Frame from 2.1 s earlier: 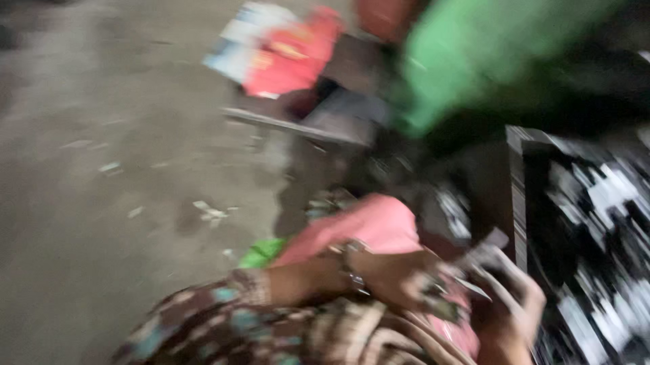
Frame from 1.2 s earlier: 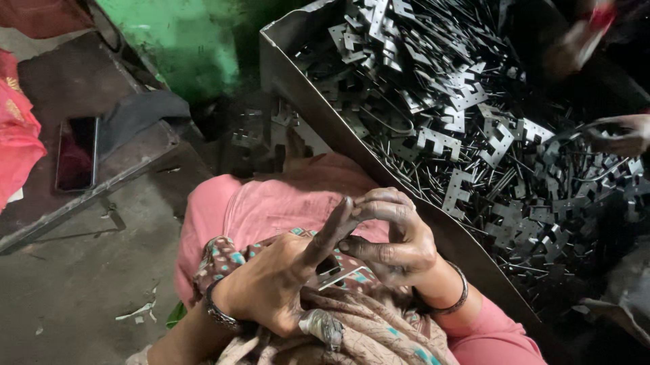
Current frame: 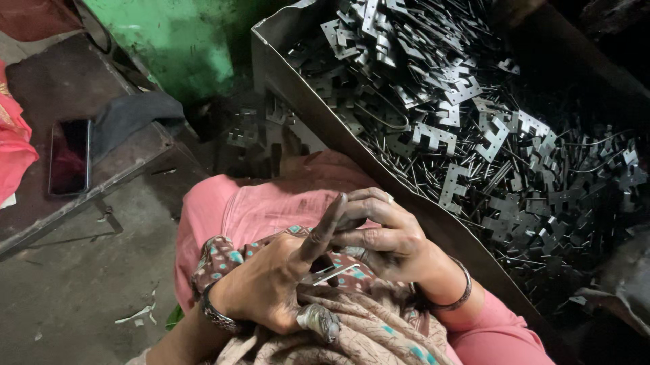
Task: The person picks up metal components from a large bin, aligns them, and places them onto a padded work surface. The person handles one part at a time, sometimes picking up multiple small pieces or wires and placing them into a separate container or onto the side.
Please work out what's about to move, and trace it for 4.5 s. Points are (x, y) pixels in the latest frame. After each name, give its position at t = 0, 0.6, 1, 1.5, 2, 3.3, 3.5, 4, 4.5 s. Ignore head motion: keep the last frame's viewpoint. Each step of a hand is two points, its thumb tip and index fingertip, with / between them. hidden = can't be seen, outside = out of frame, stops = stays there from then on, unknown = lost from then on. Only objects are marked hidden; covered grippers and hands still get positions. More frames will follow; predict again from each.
large notched hinge plate: (329, 272) (316, 264) (256, 242) (223, 232) (243, 213) (308, 250) stops
left hand: (317, 315)/(332, 194) (310, 307)/(313, 183) (204, 245)/(272, 157) (151, 218)/(224, 183) (186, 194)/(246, 183) (254, 205)/(376, 200) (253, 208)/(377, 202) (252, 208)/(377, 202) (248, 210)/(373, 204)
right hand: (348, 249)/(332, 238) (346, 224)/(345, 226) (332, 154)/(334, 134) (363, 154)/(360, 140) (462, 179)/(459, 172) (354, 235)/(355, 226) (364, 228)/(362, 220) (355, 235)/(354, 232) (356, 236)/(353, 232)

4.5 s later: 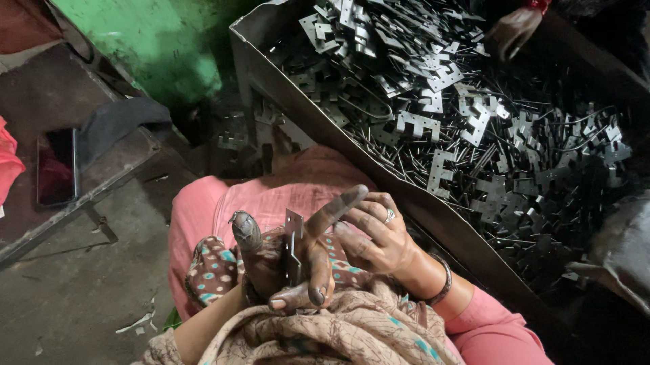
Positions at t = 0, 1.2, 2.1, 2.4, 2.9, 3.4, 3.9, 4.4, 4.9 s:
large notched hinge plate: (292, 247) (347, 264) (372, 267) (385, 179) (390, 160) (393, 173) (409, 142) (460, 183) outside
small notched hinge plate: hidden (483, 207) (483, 207) (483, 207) (483, 207) (469, 199) (512, 204) (450, 203) outside
large notched hinge plate: (441, 172) (441, 172) (441, 172) (441, 172) (441, 172) (441, 172) (441, 172) (441, 172) (420, 170)
left hand: (229, 214)/(355, 197) (285, 207)/(368, 193) (308, 216)/(357, 198) (329, 171)/(358, 158) (361, 163)/(367, 164) (367, 172)/(366, 176) (384, 137)/(388, 137) (424, 181)/(440, 189) (409, 202)/(407, 198)
right hand: (343, 230)/(338, 226) (341, 265)/(332, 241) (369, 253)/(368, 244) (470, 213)/(475, 197) (479, 227)/(488, 210) (459, 210)/(470, 185) (506, 222)/(504, 220) (436, 216)/(448, 186) outside

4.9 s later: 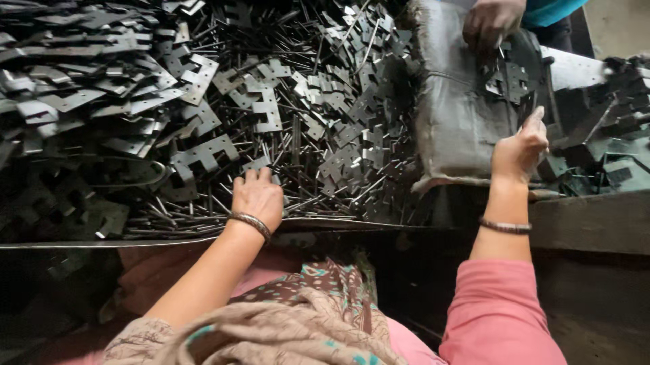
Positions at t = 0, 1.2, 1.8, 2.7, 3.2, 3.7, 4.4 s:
large notched hinge plate: (528, 120) (503, 133) hidden hidden hidden hidden hidden
small notched hinge plate: (531, 120) (509, 135) hidden hidden hidden hidden hidden
large notched hinge plate: (256, 167) (265, 191) (222, 186) (292, 167) (538, 121) (471, 130) (471, 130)
small notched hinge plate: hidden (344, 166) (348, 172) (314, 174) (543, 124) (477, 130) (477, 130)
large notched hinge plate: (204, 156) (204, 156) (204, 156) (204, 156) (204, 156) (204, 156) (200, 169)
small notched hinge plate: hidden hidden hidden hidden hidden (334, 175) (372, 127)
left hand: (274, 199)/(271, 196) (253, 193)/(252, 195) (216, 194)/(221, 182) (276, 198)/(288, 175) (203, 180)/(180, 136) (194, 184)/(170, 134) (195, 196)/(180, 162)
right hand: (515, 130)/(533, 106) (379, 158)/(372, 151) (380, 157)/(380, 139) (310, 200)/(297, 167) (517, 116)/(537, 97) (338, 187)/(333, 154) (397, 140)/(401, 122)

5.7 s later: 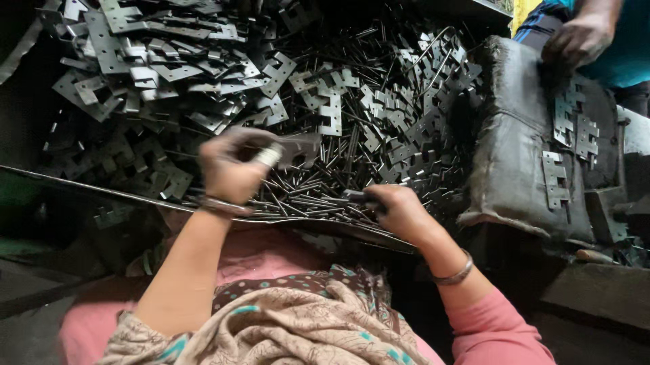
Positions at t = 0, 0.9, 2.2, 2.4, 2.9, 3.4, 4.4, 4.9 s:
large notched hinge plate: (289, 150) (356, 198) (558, 187) (558, 187) (558, 187) (558, 187) hidden hidden
small notched hinge plate: (362, 198) (366, 201) (565, 189) (565, 189) (565, 189) (565, 189) hidden hidden
large notched hinge plate: hidden hidden (308, 186) (298, 178) (274, 191) (314, 199) (581, 170) (551, 177)
small notched hinge plate: hidden hidden (381, 191) (392, 179) (380, 175) (323, 200) (585, 174) (557, 179)
U-shaped metal rod: (196, 148) (196, 148) (196, 148) (196, 148) (196, 148) (196, 148) (200, 157) (244, 186)
left hand: (273, 152)/(270, 136) (284, 197)/(269, 184) (294, 187)/(294, 187) (290, 186)/(296, 177) (295, 180)/(299, 164) (306, 175)/(325, 168) (220, 178)/(200, 180) (304, 208)/(298, 203)
right hand: (373, 214)/(365, 193) (365, 203)/(361, 177) (389, 188)/(381, 171) (391, 186)/(386, 173) (395, 183)/(400, 156) (330, 200)/(329, 158) (563, 185)/(586, 154) (376, 179)/(373, 167)

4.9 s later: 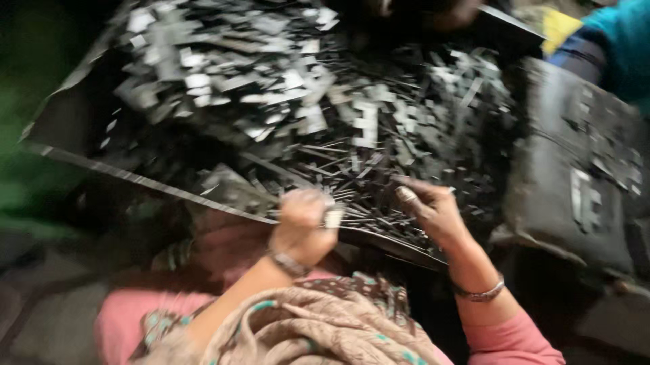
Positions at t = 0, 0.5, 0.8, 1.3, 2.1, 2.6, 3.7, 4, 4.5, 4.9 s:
U-shaped metal rod: (282, 182) (335, 197) (346, 197) (337, 86) (310, 88) (299, 157) (382, 108) (393, 146) (420, 198) (450, 195)
left hand: (333, 211)/(327, 205) (387, 263)/(386, 247) (367, 262)/(376, 242) (260, 119)/(238, 93) (259, 112)/(236, 89) (260, 115)/(232, 88) (261, 128)/(254, 123) (258, 128)/(250, 124) (260, 136)/(252, 132) (291, 162)/(288, 144)
right hand: (404, 190)/(401, 178) (355, 186)/(328, 187) (372, 177)/(347, 180) (351, 119)/(347, 95) (326, 112)/(327, 106) (351, 190)/(342, 137) (392, 143)/(404, 106) (415, 180)/(421, 138) (441, 245)/(446, 196) (437, 233)/(466, 197)

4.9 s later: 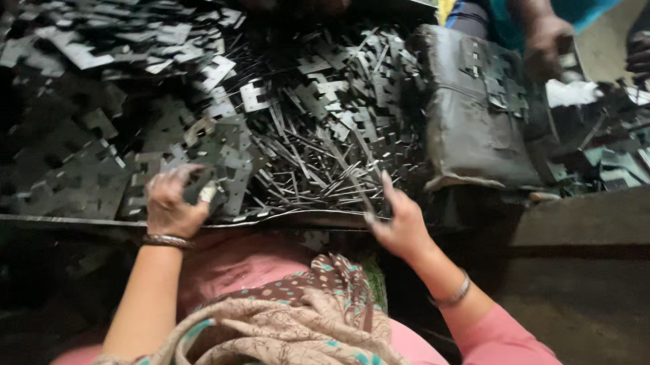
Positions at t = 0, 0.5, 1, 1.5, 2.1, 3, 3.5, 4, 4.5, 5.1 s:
U-shaped metal rod: (362, 180) (426, 143) (401, 148) (395, 164) (393, 147) (411, 134) (361, 143) (427, 141) (353, 54) (391, 105)
left hand: (206, 188)/(196, 170) (215, 185)/(209, 171) (221, 184)/(215, 174) (221, 187)/(214, 173) (221, 190)/(216, 178) (213, 197)/(207, 190) (208, 201)/(200, 197) (200, 203)/(195, 197) (196, 198)/(195, 193) (201, 192)/(195, 187)
right hand: (370, 215)/(387, 173) (417, 160)/(430, 162) (397, 176)/(404, 179) (391, 210)/(413, 178) (393, 143)/(399, 134) (410, 129)/(418, 127) (357, 129)/(371, 113) (412, 144)/(426, 144) (362, 66)/(365, 68) (381, 115)/(387, 119)

